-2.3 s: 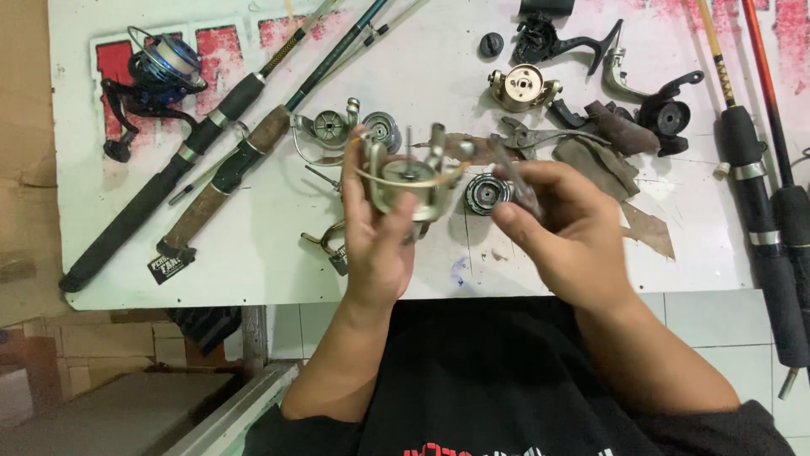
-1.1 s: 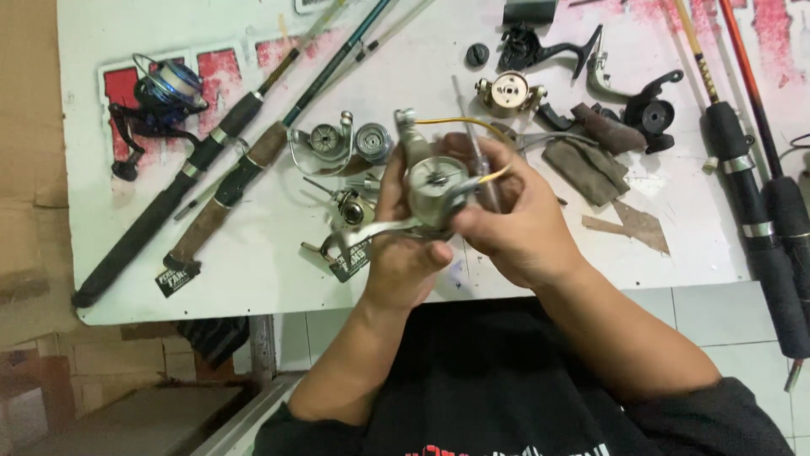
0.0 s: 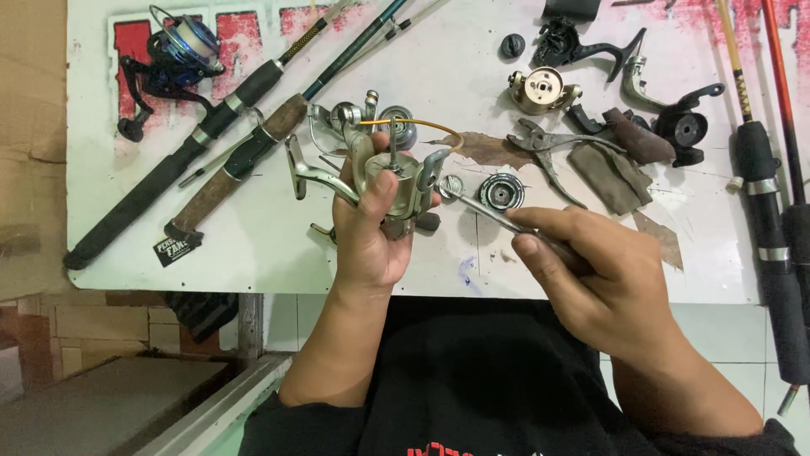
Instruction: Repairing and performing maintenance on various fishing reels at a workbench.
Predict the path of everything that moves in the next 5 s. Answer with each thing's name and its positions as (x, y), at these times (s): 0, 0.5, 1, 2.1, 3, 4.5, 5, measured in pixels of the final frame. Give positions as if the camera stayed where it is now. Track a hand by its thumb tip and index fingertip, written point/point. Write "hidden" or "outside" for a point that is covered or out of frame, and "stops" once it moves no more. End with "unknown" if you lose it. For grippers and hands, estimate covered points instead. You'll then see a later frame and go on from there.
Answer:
silver spinning reel with gold bail wire: (394, 187) (398, 185) (402, 188) (386, 194) (391, 191) (410, 192) (416, 191)
thin metal screwdriver: (519, 228) (527, 227) (532, 229) (496, 224) (499, 218) (500, 187) (500, 183)
left hand: (388, 179)/(382, 139) (404, 187)/(381, 142) (406, 188)/(390, 143) (399, 198)/(372, 151) (402, 196)/(380, 163) (428, 192)/(396, 167) (435, 193)/(401, 166)
right hand: (517, 243)/(511, 216) (519, 238)/(524, 212) (518, 244)/(523, 219) (506, 241)/(506, 231) (509, 223)/(523, 225) (510, 182)/(526, 192) (512, 182)/(522, 184)

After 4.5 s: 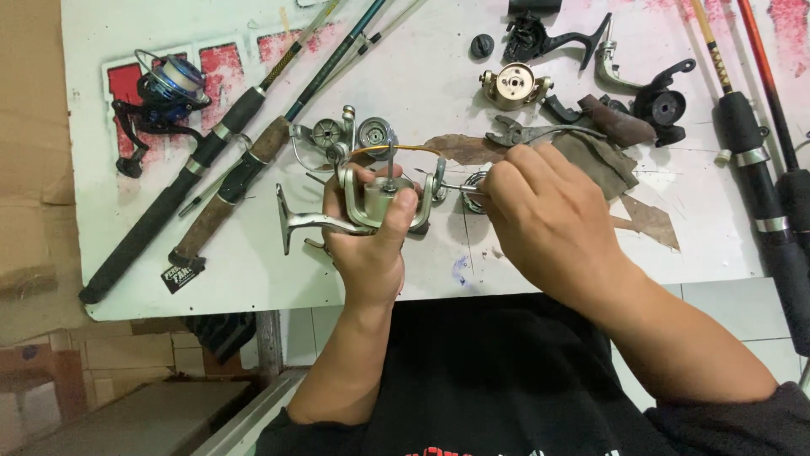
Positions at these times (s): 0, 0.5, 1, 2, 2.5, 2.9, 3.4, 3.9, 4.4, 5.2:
silver spinning reel with gold bail wire: (389, 203) (394, 201) (398, 201) (405, 199) (402, 197) (410, 200) (407, 201) (409, 201) (407, 205) (411, 211)
thin metal screwdriver: (471, 190) (468, 186) (460, 187) (609, 218) (609, 218) (609, 218) (609, 218) (609, 218) (609, 218) hidden
left hand: (406, 201)/(372, 179) (413, 201)/(378, 178) (417, 199)/(384, 176) (426, 201)/(390, 174) (420, 199)/(385, 173) (430, 203)/(393, 176) (423, 203)/(393, 176) (420, 202)/(397, 176) (398, 193)/(392, 168) (387, 190)/(416, 166)
right hand: (486, 183)/(500, 191) (485, 183)/(494, 184) (468, 187)/(479, 181) (471, 191)/(489, 189) (465, 194)/(468, 184) (470, 203)/(477, 189) (463, 201)/(472, 190) (468, 197)/(476, 186) (465, 203)/(469, 186) (493, 209)/(507, 194)

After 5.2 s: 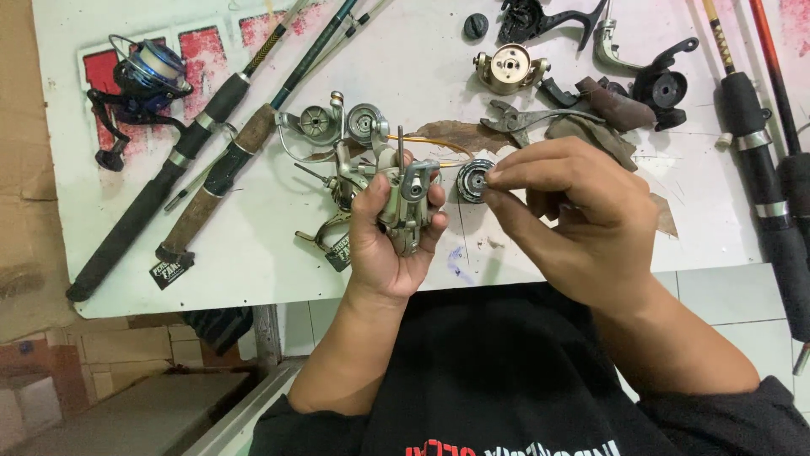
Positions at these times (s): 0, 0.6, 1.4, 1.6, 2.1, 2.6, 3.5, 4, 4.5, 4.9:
silver spinning reel with gold bail wire: (402, 203) (420, 209) (425, 213) (423, 214) (421, 215) (415, 209) (378, 204) (373, 204) (383, 201) (408, 210)
thin metal screwdriver: (606, 206) (606, 206) (606, 206) (606, 206) (606, 206) (606, 206) (606, 206) (606, 206) (571, 209) (534, 213)
left hand: (377, 182)/(407, 156) (408, 192)/(419, 164) (408, 196)/(426, 168) (404, 197)/(422, 167) (404, 200)/(426, 170) (394, 194)/(421, 168) (353, 183)/(385, 167) (348, 183)/(379, 169) (355, 183)/(386, 167) (387, 193)/(412, 168)
right hand: (486, 200)/(499, 184) (476, 200)/(485, 182) (499, 191)/(506, 166) (498, 193)/(506, 168) (495, 197)/(504, 171) (504, 178)/(515, 158) (530, 188)/(521, 175) (604, 144)/(586, 116) (556, 156)/(536, 135) (470, 212)/(472, 161)

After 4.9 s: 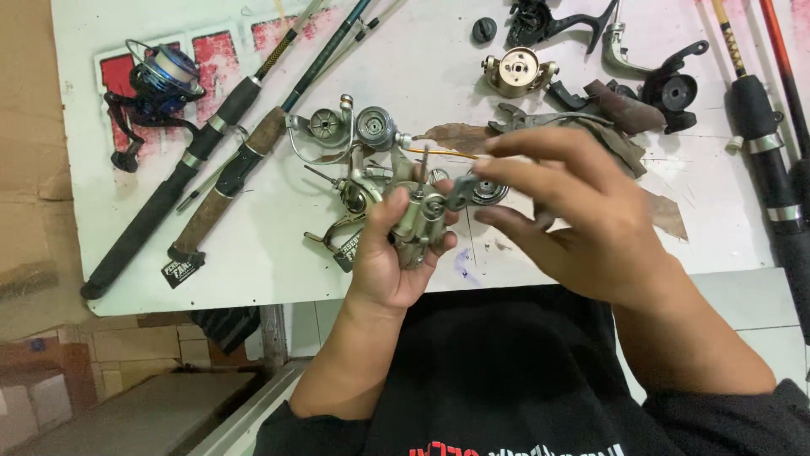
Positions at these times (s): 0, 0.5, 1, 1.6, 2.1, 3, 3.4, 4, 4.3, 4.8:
silver spinning reel with gold bail wire: (418, 213) (432, 224) (433, 221) (430, 221) (429, 219) (399, 210) (399, 203) (362, 202) (378, 196) (409, 204)
thin metal screwdriver: (544, 218) (566, 206) (567, 187) (533, 210) (530, 206) (532, 218) (520, 218) (565, 187) (529, 196) (554, 204)
left hand: (397, 196)/(422, 172) (413, 203)/(442, 176) (414, 204)/(436, 176) (412, 204)/(431, 178) (413, 202)/(431, 176) (420, 219)/(383, 183) (411, 206)/(388, 172) (350, 185)/(346, 164) (366, 184)/(362, 163) (411, 200)/(395, 171)
right hand: (480, 215)/(482, 166) (493, 224)/(494, 202) (500, 214)/(494, 191) (468, 235)/(463, 196) (466, 232)/(460, 196) (457, 227)/(462, 181) (451, 219)/(450, 169) (570, 205)/(565, 191) (547, 206)/(544, 199) (475, 218)/(473, 201)

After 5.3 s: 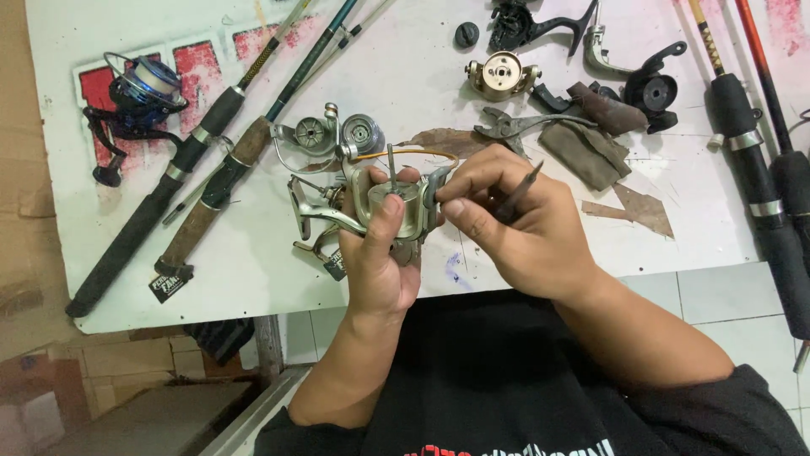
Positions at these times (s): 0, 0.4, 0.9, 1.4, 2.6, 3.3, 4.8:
thin metal screwdriver: (519, 194) (509, 212) (489, 233) (489, 231) (492, 224) (488, 238) (498, 227)
left hand: (393, 207)/(380, 176) (397, 207)/(373, 180) (398, 214)/(361, 185) (408, 221)/(359, 194) (402, 216)/(366, 185) (408, 220)/(369, 188) (409, 221)/(367, 192)

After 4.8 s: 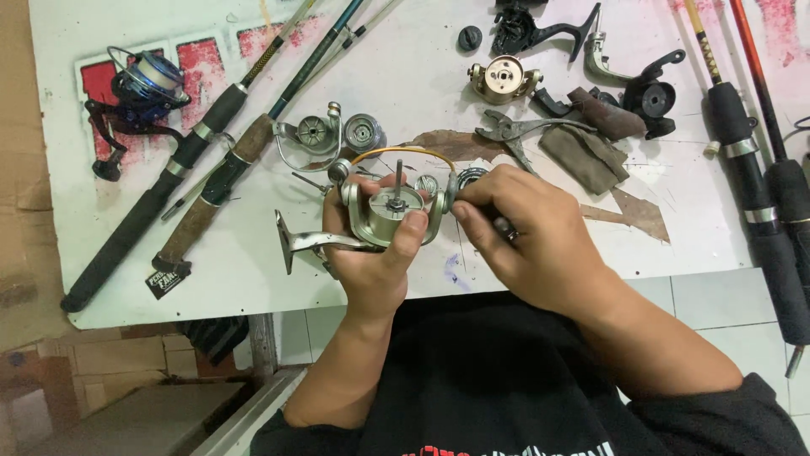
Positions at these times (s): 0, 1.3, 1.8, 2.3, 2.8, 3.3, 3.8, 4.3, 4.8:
thin metal screwdriver: (504, 227) (501, 258) (510, 231) (503, 240) (509, 226) (501, 239) (509, 230) (515, 244) (508, 260)

